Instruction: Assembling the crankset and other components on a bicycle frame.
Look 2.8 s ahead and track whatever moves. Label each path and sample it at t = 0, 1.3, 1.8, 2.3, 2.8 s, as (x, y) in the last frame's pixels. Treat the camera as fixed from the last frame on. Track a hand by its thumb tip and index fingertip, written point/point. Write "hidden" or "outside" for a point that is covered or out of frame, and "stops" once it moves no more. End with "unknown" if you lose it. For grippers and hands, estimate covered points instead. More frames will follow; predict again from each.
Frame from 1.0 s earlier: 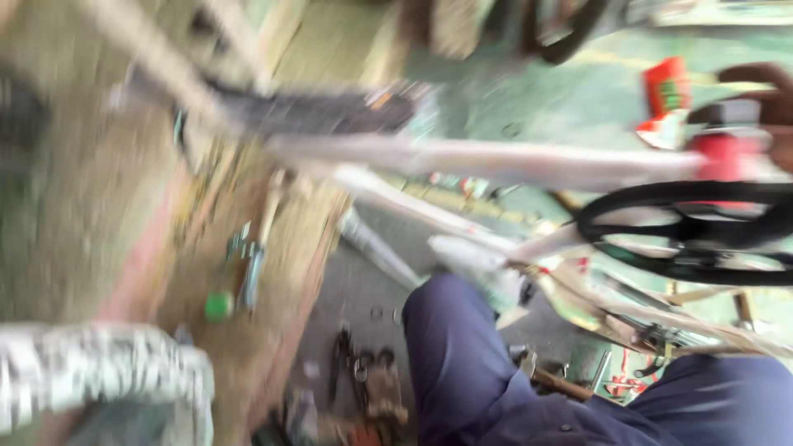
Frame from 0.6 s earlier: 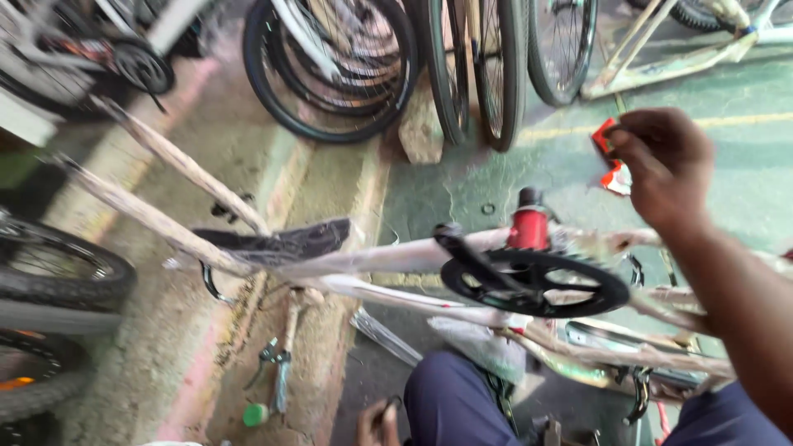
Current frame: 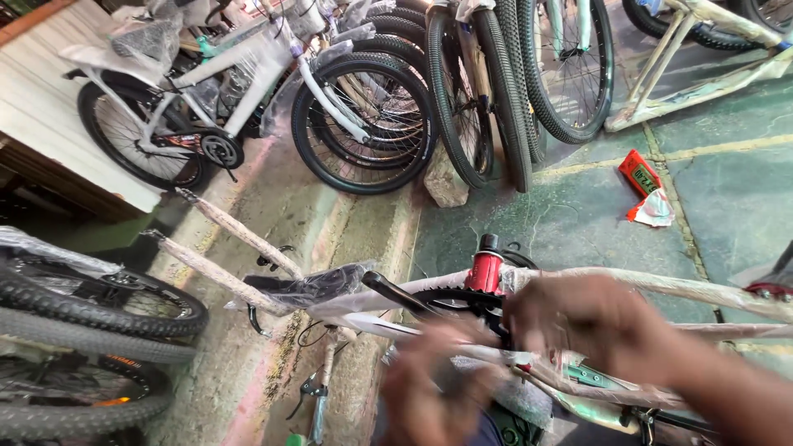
black crankset with chainring: (456, 312) (492, 327) stops
left hand: (480, 353)/(443, 332) (436, 266)/(431, 269) (429, 266)/(425, 271) (421, 266)/(417, 269) (410, 266)/(405, 271)
right hand: (526, 330)/(513, 315) (501, 240)/(488, 236) (500, 242)/(490, 243) (487, 236)/(499, 252) (486, 232)/(495, 247)

